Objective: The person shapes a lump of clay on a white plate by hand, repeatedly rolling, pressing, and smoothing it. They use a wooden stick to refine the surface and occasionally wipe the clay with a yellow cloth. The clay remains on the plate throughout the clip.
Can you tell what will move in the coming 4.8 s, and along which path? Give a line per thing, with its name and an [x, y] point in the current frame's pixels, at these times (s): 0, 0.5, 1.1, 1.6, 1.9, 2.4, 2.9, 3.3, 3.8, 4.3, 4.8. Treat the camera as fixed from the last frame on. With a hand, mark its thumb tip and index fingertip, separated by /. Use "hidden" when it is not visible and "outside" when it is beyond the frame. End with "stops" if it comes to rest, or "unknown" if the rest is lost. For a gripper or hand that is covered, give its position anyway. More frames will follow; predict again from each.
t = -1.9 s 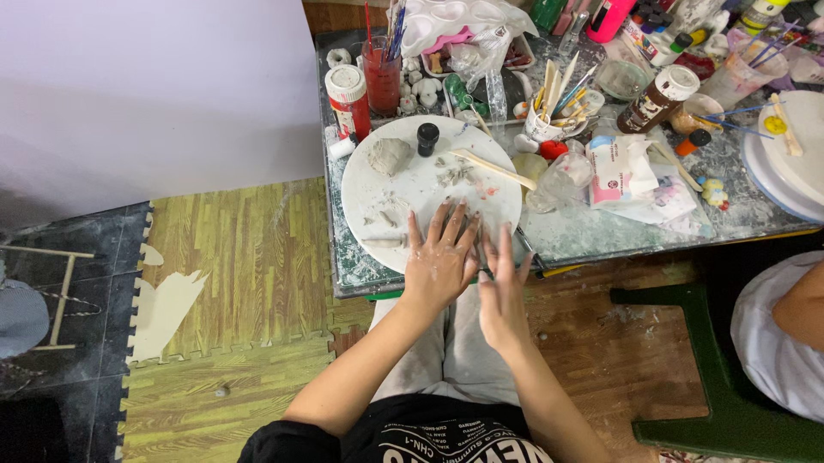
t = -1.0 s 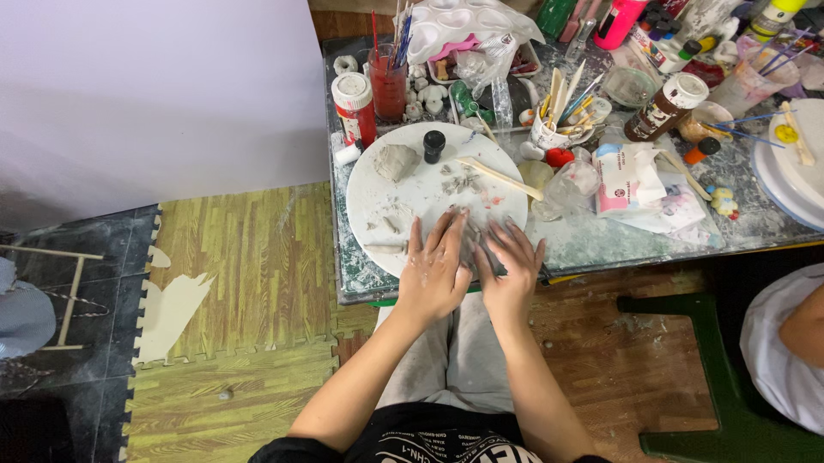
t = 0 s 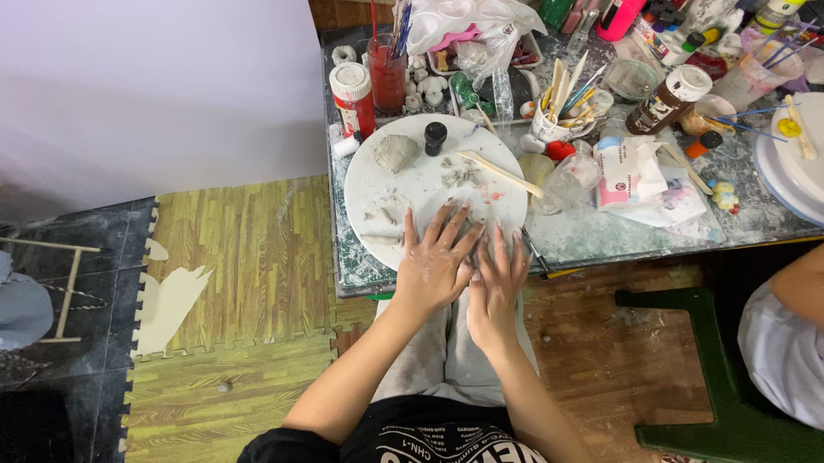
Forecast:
flattened grey clay piece with ridges: [467, 239] [457, 237] [455, 237] [453, 235] [435, 236] [422, 236] [418, 232] [417, 231] [410, 227] stops
flat wooden sculpting stick: [501, 172] [501, 172] [501, 172] [501, 172] [502, 190] [542, 212] [530, 201] [558, 201] [517, 216] [488, 223] [483, 223]
left hand: [467, 263]/[478, 222] [445, 263]/[452, 211] [461, 282]/[455, 233] [449, 276]/[416, 222] [418, 255]/[408, 212] [443, 276]/[437, 218] [440, 252]/[417, 192] [438, 251]/[414, 208] [419, 271]/[413, 228] [412, 273]/[410, 229] [417, 267]/[402, 227]
right hand: [483, 274]/[485, 242] [487, 264]/[488, 229] [486, 260]/[495, 221] [493, 227]/[510, 202] [512, 219]/[524, 193] [550, 223]/[549, 209] [556, 189]/[538, 195] [577, 198]/[563, 188] [566, 238]/[498, 194] [470, 237]/[462, 233] [464, 236]/[464, 232]

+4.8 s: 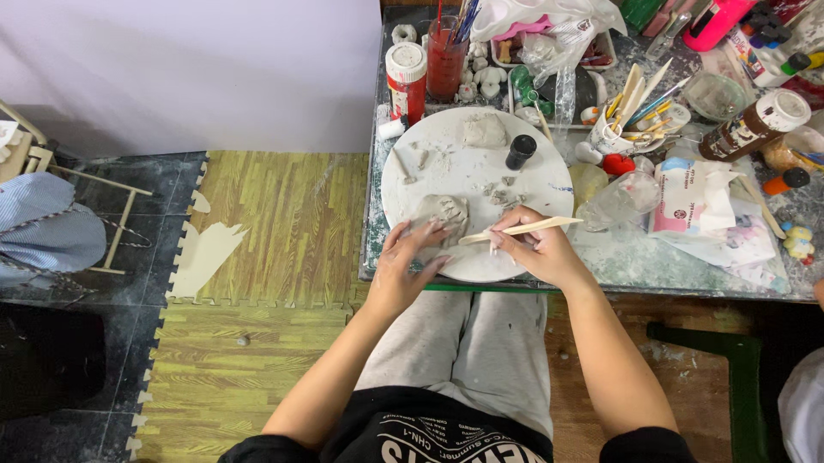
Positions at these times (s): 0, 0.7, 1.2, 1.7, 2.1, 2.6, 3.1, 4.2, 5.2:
flattened grey clay piece with ridges: [439, 221] [439, 220] [441, 221] [443, 223] [437, 218] [435, 215] [431, 212] [439, 216] [474, 239]
flat wooden sculpting stick: [520, 229] [534, 218] [532, 214] [552, 209] [512, 217] [497, 207] [504, 188] [506, 199] [525, 284]
left hand: [443, 262]/[435, 219] [451, 249]/[447, 218] [445, 258]/[439, 224] [488, 269]/[487, 249] [451, 262]/[446, 220] [440, 255]/[427, 212] [434, 251]/[427, 209] [446, 263]/[434, 210] [477, 239]/[500, 198]
right hand: [496, 238]/[498, 234] [510, 224]/[514, 218] [521, 211]/[517, 195] [549, 212]/[552, 204] [508, 223]/[510, 220] [496, 206]/[499, 202] [496, 201]/[497, 196] [504, 211]/[501, 205] [514, 275]/[521, 272]

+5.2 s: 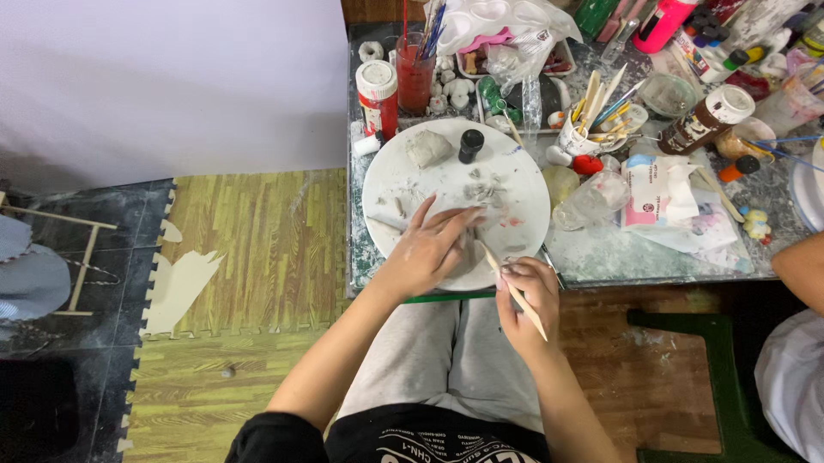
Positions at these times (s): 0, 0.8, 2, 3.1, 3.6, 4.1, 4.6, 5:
flattened grey clay piece with ridges: [457, 247] [468, 251] [475, 251] [471, 249] stops
flat wooden sculpting stick: [511, 287] [494, 287] [526, 285] [509, 284] [535, 276] [551, 274] [556, 269] [559, 269]
left hand: [460, 247]/[479, 205] [475, 236]/[493, 193] [480, 248]/[494, 219] [478, 260]/[488, 219] [476, 262]/[490, 234] [477, 260]/[479, 220] [479, 263]/[475, 219] [478, 266]/[479, 224]
right hand: [500, 279]/[506, 276] [488, 283]/[489, 271] [515, 280]/[522, 273] [499, 278]/[507, 277] [525, 269]/[535, 267] [538, 266]/[546, 262] [544, 261]/[553, 256] [545, 262]/[553, 259]

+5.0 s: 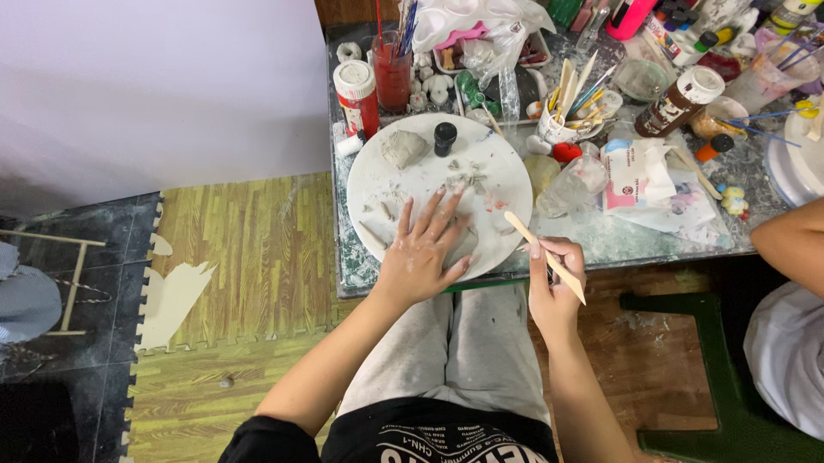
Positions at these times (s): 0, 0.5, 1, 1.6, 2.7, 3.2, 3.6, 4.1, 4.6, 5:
flat wooden sculpting stick: [546, 256] [532, 258] [540, 255] [547, 235] [501, 194] stops
left hand: [467, 259]/[466, 217] [469, 266]/[479, 232] [470, 266]/[477, 234] [470, 264]/[462, 208] [476, 264]/[463, 213] [479, 264]/[483, 227] [475, 265]/[483, 231] [471, 274]/[480, 231] [477, 274]/[472, 219] [477, 275]/[478, 228]
right hand: [533, 251]/[540, 247] [521, 254]/[528, 249] [528, 252]/[534, 245] [542, 225]/[540, 214] [492, 247]/[496, 241] [483, 269]/[486, 251] [463, 303]/[489, 251] [471, 301]/[495, 255] [473, 284]/[492, 270] [473, 280]/[492, 268]

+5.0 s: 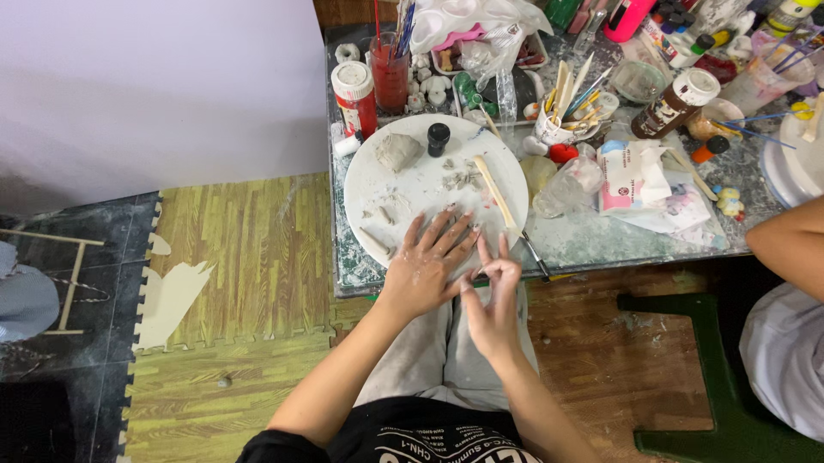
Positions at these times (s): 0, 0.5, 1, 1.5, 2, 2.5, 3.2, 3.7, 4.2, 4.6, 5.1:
flattened grey clay piece with ridges: [455, 244] [455, 242] [452, 240] [440, 238] [406, 226] [401, 219] stops
flat wooden sculpting stick: [496, 193] [496, 193] [489, 180] [528, 200] [619, 216] [504, 203] [478, 227] [458, 216] [461, 217] [468, 218] [476, 210]
left hand: [474, 276]/[475, 228] [471, 282]/[454, 211] [470, 277]/[453, 212] [456, 289]/[473, 250] [419, 275]/[401, 227] [404, 273]/[408, 239] [412, 263]/[409, 229] [408, 262]/[410, 229] [413, 261]/[400, 226] [403, 254]/[394, 224] [402, 245]/[401, 227]
right hand: [470, 280]/[489, 269] [473, 267]/[492, 247] [499, 225]/[506, 204] [554, 208]/[548, 205] [582, 230]/[555, 237] [509, 232]/[493, 215] [465, 237]/[460, 227] [445, 228]/[439, 224] [444, 231]/[443, 228] [453, 226]/[450, 218] [458, 221]/[454, 215]

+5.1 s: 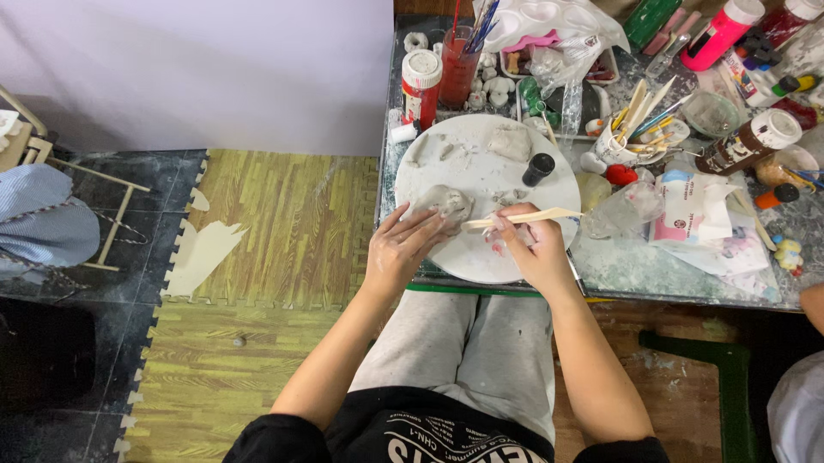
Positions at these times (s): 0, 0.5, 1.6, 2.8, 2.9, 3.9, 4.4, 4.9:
flattened grey clay piece with ridges: [443, 210] [444, 210] [444, 209] [444, 210] [446, 211] [471, 233] stops
flat wooden sculpting stick: [521, 217] [501, 235] [514, 229] [512, 201] [507, 202] [600, 223] [555, 199] [540, 205]
left hand: [438, 240]/[440, 222] [434, 244]/[441, 219] [444, 261]/[450, 223] [454, 261]/[449, 219] [455, 260]/[448, 218] [417, 215]/[387, 178] [419, 220]/[419, 211] [416, 211]/[422, 196]
right hand: [498, 225]/[495, 219] [480, 241]/[478, 230] [491, 231]/[491, 226] [494, 210]/[494, 208] [497, 209]/[497, 208] [587, 220]/[590, 211] [553, 214]/[555, 191] [550, 237]/[556, 210]

